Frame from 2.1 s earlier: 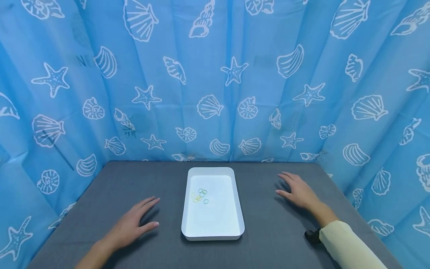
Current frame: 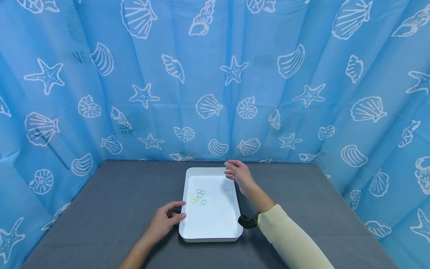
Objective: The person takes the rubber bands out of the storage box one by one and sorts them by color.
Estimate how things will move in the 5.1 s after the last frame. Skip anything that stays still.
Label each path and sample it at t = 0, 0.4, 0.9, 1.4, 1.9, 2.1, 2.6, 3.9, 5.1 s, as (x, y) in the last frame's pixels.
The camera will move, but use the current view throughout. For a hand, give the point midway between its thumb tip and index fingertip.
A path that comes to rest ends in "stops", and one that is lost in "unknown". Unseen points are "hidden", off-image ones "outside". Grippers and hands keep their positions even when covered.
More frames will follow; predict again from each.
right hand: (230, 162) (219, 168) (208, 176) (203, 188) (206, 190) stops

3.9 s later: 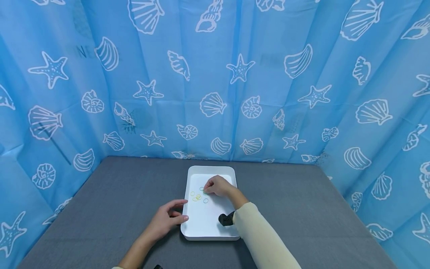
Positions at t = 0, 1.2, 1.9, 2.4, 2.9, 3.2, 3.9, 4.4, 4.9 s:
right hand: (209, 192) (210, 190) (211, 190) (211, 189) (211, 189) (212, 191) (212, 193) (213, 191) (216, 183)

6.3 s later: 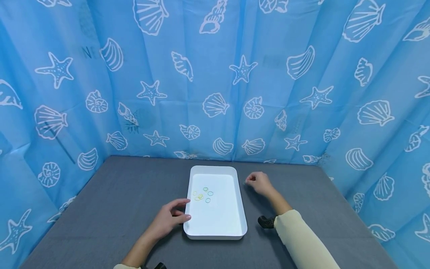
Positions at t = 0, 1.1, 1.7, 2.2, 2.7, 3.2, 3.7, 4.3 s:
right hand: (251, 182) (254, 180) (245, 171) (231, 167) (220, 173) (213, 184) (215, 189) (215, 193)

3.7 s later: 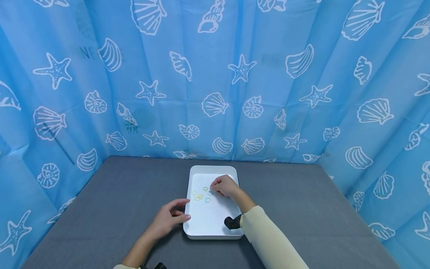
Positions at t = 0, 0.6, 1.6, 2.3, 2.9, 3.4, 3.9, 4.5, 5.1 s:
green rubber band: (210, 193) (211, 194) (213, 190) (222, 181) (239, 181) (249, 184) (251, 186) stops
right hand: (215, 189) (215, 193) (216, 187) (226, 178) (244, 178) (253, 181) (256, 184) stops

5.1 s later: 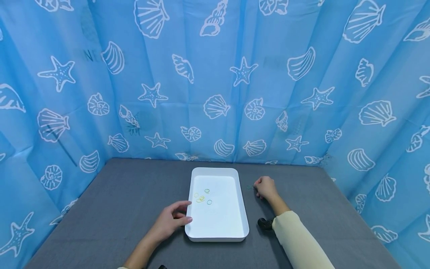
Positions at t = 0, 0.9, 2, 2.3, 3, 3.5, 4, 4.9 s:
right hand: (260, 186) (259, 182) (231, 177) (226, 179) (214, 188) (210, 192) (208, 195) (207, 198)

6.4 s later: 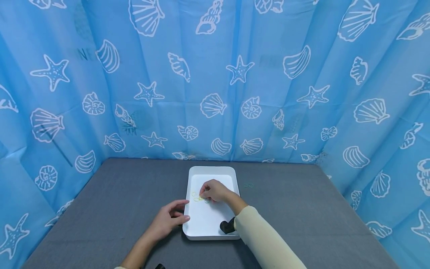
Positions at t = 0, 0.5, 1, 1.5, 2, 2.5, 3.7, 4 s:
yellow rubber band: (200, 197) (201, 197) (205, 190) (214, 180) (229, 174) (240, 177) (247, 189) (247, 190)
right hand: (205, 196) (206, 195) (210, 188) (217, 178) (232, 172) (245, 173) (252, 188) (252, 189)

